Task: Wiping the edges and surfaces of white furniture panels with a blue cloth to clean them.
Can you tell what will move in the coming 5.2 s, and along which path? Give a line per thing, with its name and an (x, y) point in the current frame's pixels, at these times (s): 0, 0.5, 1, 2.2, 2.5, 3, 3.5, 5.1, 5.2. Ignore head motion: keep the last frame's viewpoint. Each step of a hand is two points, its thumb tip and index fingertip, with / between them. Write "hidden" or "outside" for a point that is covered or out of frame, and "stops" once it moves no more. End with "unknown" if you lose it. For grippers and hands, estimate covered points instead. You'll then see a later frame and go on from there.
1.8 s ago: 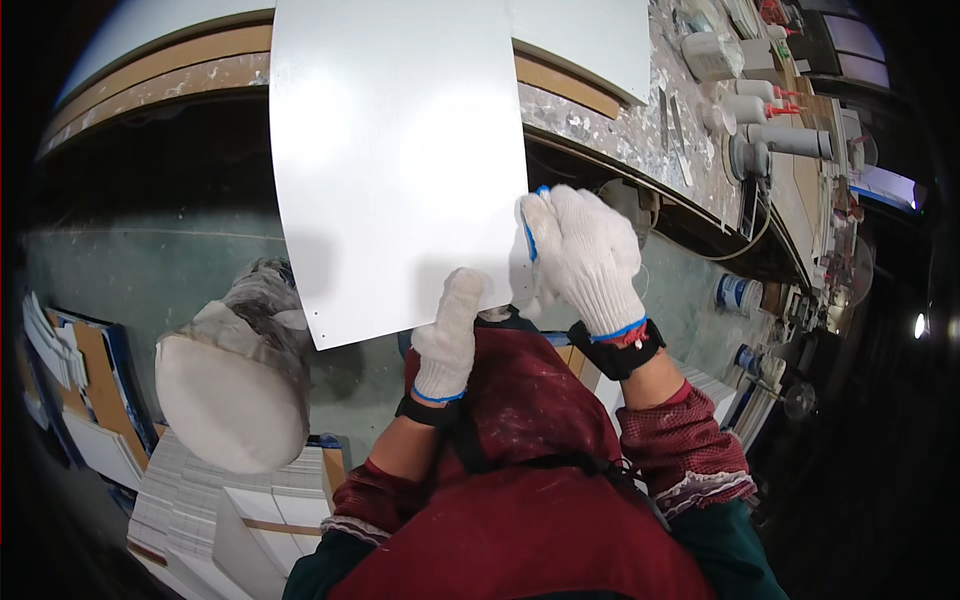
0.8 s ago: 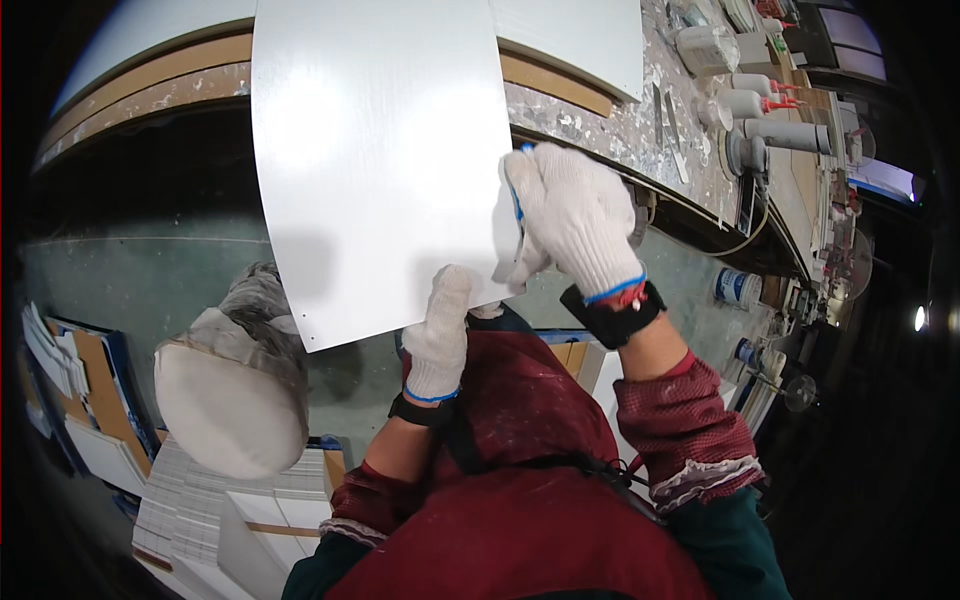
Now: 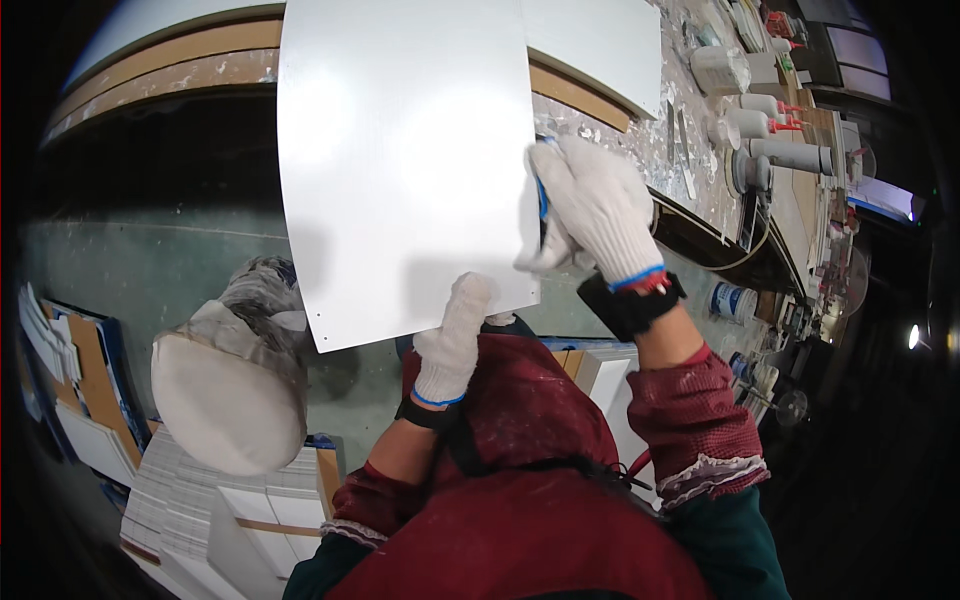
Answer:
long white wood-grain panel: (405, 132) (411, 127) (414, 122) (407, 37) (408, 17) (397, 17) (396, 23) outside outside
blue-cuffed white glove rag: (543, 210) (549, 244) (553, 203) (525, 198) (523, 164) (513, 135) (518, 122) (482, 274) (483, 275)
left hand: (479, 283)/(488, 269) (483, 283)/(495, 276) (484, 281)/(497, 274) (468, 281)/(484, 264) (470, 276)/(492, 265) (458, 283)/(459, 260) (470, 285)/(484, 289) (347, 247)/(316, 210) (362, 212)/(322, 158)
right hand: (534, 149)/(560, 169) (545, 196)/(566, 215) (545, 147)/(559, 168) (532, 143)/(546, 157) (527, 117)/(546, 130) (501, 116)/(539, 96) (510, 122)/(540, 86) (490, 258)/(496, 214) (494, 260)/(498, 218)

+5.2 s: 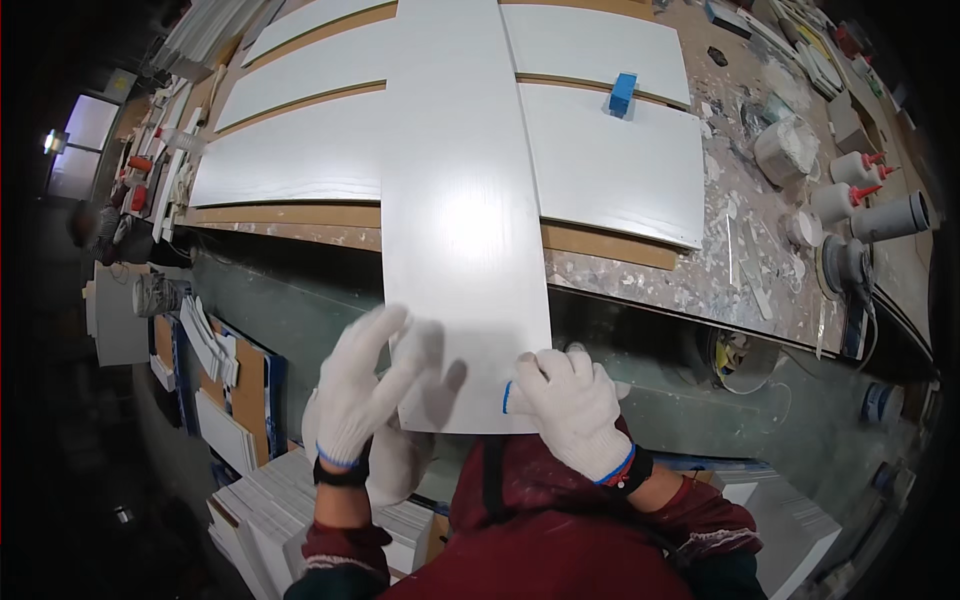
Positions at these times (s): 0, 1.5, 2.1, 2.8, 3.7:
long white wood-grain panel: (459, 172) (466, 73) (430, 196) (394, 202) (368, 244)
blue-cuffed white glove rag: (521, 399) hidden (595, 190) (514, 161) (491, 242)
left hand: (418, 357)/(402, 325) (524, 289)/(525, 207) (446, 401)/(415, 407) (358, 384)/(371, 370) (371, 380)/(393, 371)
right hand: (535, 388)/(533, 360) (571, 238)/(566, 232) (536, 193)/(542, 180) (477, 154)/(447, 166) (460, 249)/(433, 279)

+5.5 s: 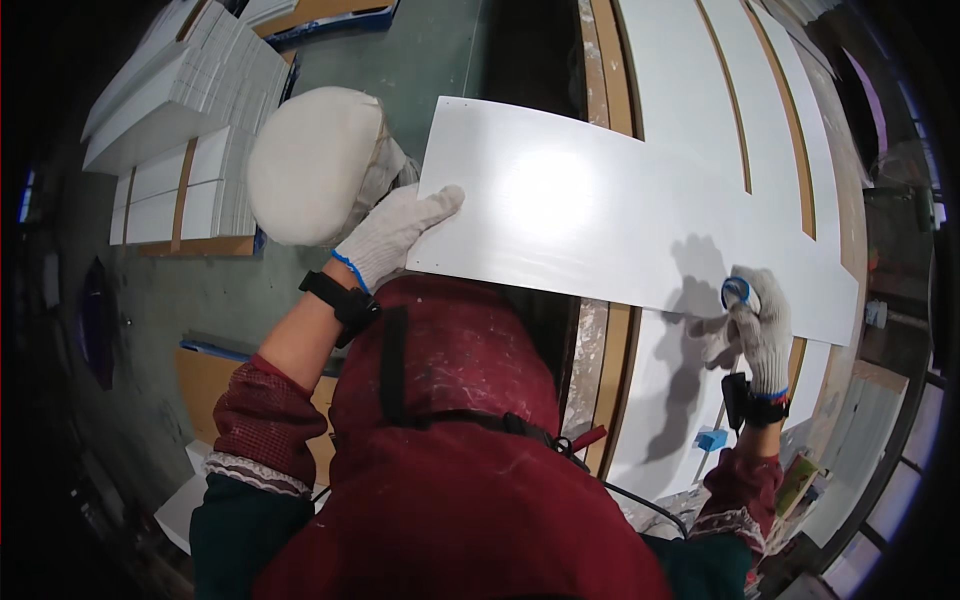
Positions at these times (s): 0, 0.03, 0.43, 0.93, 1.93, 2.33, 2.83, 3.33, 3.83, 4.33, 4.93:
long white wood-grain panel: (638, 222) (640, 224) (672, 238) (694, 243) (694, 229) (687, 216) (689, 220) (689, 218) (686, 217) (672, 212) (663, 189)
blue-cuffed white glove rag: (727, 322) (729, 331) (709, 382) (734, 377) stops
thin metal scraper blade: hidden hidden hidden hidden (578, 537) (578, 537) (570, 537) (581, 537) (573, 532) (554, 538) hidden
left hand: (458, 188)/(468, 204) (458, 188)/(468, 203) (458, 179)/(465, 186) (439, 169)/(450, 171) (441, 125)/(440, 145) (440, 110)/(443, 127) (443, 118)/(445, 137) (441, 118)/(441, 140) (435, 107)/(439, 130) (419, 108)/(409, 136) (427, 102)/(437, 118)
right hand: (733, 301)/(730, 277) (736, 310)/(734, 286) (715, 364)/(722, 340) (755, 442)/(771, 437) (567, 541)/(566, 542) (558, 539)/(562, 545) (558, 544)/(558, 549) (571, 542)/(576, 546) (552, 538)/(552, 542) (549, 540)/(551, 544) (534, 526)/(584, 540)

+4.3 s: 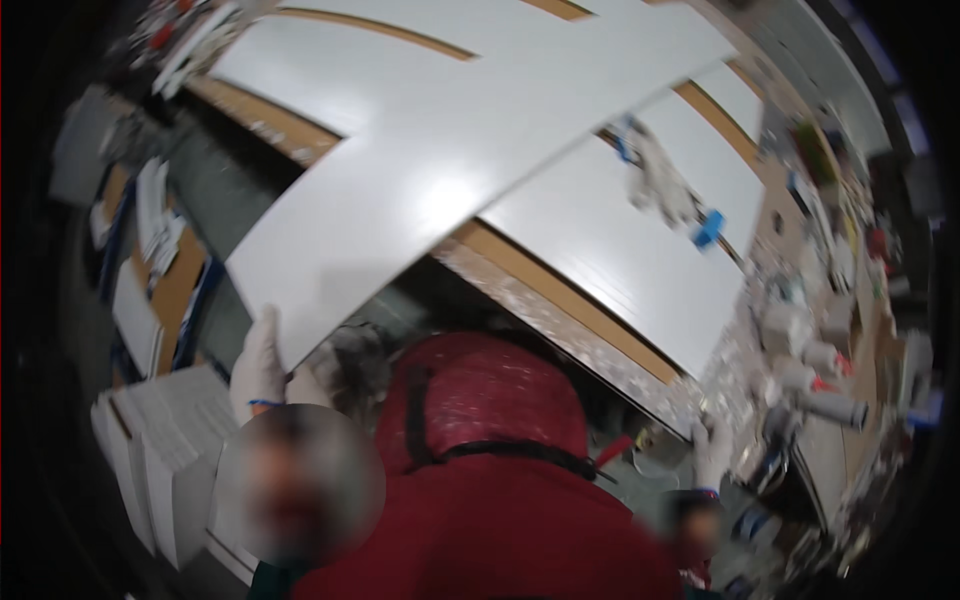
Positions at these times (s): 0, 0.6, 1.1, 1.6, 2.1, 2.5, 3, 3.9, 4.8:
long white wood-grain panel: (458, 150) (414, 161) (405, 159) (349, 174) (210, 261) (210, 261) (259, 249) (274, 254) (280, 258)
thin metal scraper blade: (702, 420) hidden hidden (697, 332) (371, 314) (318, 275) (294, 284) (318, 266) (315, 264)
left hand: (266, 306)/(286, 322) (264, 298)/(285, 293) (253, 290)/(275, 291) (225, 287)/(239, 295) (338, 334)/(346, 327) (297, 319)/(303, 316) (280, 292)/(294, 283) (277, 289)/(301, 280) (268, 291)/(296, 278)
right hand: (700, 426)/(706, 425) (677, 430)/(721, 398) (696, 432)/(721, 397) (699, 363)/(700, 348) (396, 315)/(352, 316) (321, 249)/(291, 270) (287, 265)/(275, 285) (307, 251)/(299, 272) (306, 243)/(297, 271)

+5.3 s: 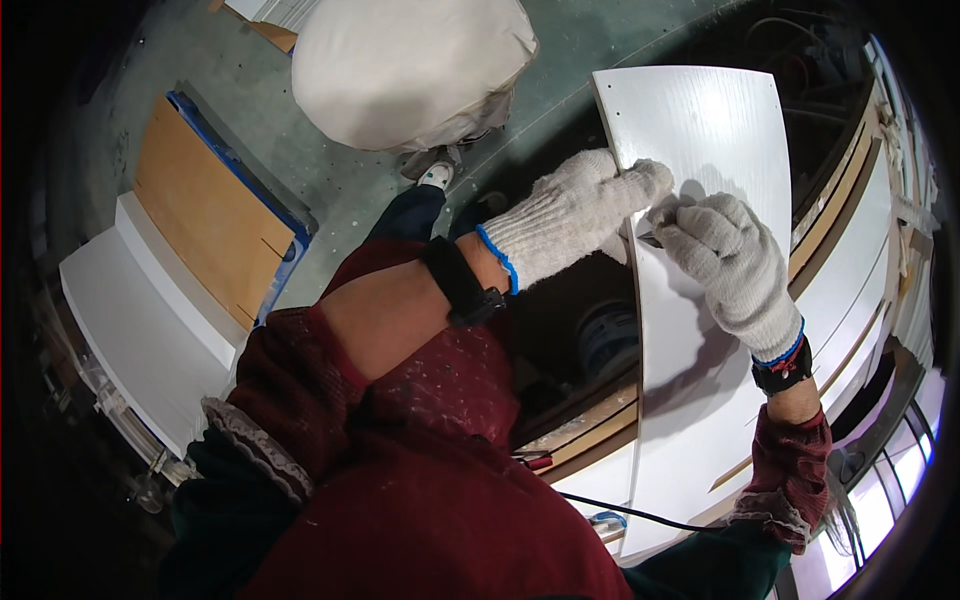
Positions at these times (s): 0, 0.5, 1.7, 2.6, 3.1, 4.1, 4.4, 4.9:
long white wood-grain panel: (710, 333) (709, 332) (706, 340) (708, 345) (706, 345) (706, 351) stops
thin metal scraper blade: (651, 238) (651, 215) (651, 264) (650, 267) (660, 275) (658, 309) (661, 320) (655, 340)
left hand: (659, 172)/(648, 196) (656, 175)/(656, 193) (658, 171)/(644, 202) (669, 151)/(647, 203) (663, 160)/(649, 198) (676, 167)/(648, 209) (675, 173)/(643, 204) (667, 170)/(649, 197)
right hand: (687, 260)/(665, 235) (680, 236)/(660, 206) (685, 280)/(662, 261) (682, 295)/(664, 269) (682, 312)/(668, 283) (682, 329)/(666, 309) (682, 345)/(670, 329) (676, 355)/(667, 342)

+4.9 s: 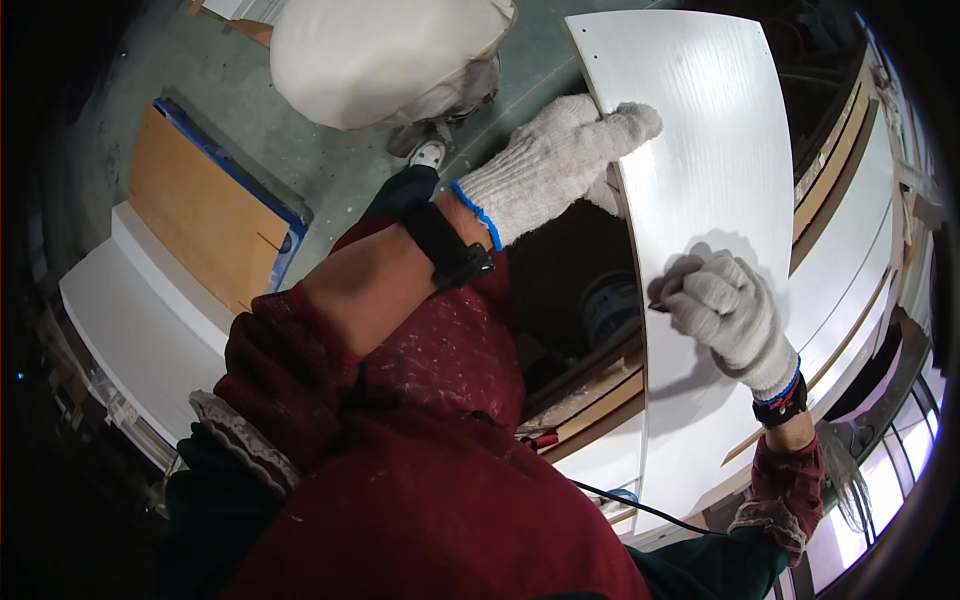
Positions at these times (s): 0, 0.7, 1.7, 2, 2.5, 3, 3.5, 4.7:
thin metal scraper blade: (658, 304) (671, 294) (652, 276) (654, 319) (654, 317) (655, 320) (654, 302) (655, 268)
right hand: (682, 321)/(671, 306) (685, 320)/(675, 296) (683, 297)/(661, 278) (681, 330)/(666, 321) (681, 335)/(663, 321) (682, 335)/(669, 320) (679, 320)/(666, 305) (682, 291)/(668, 272)

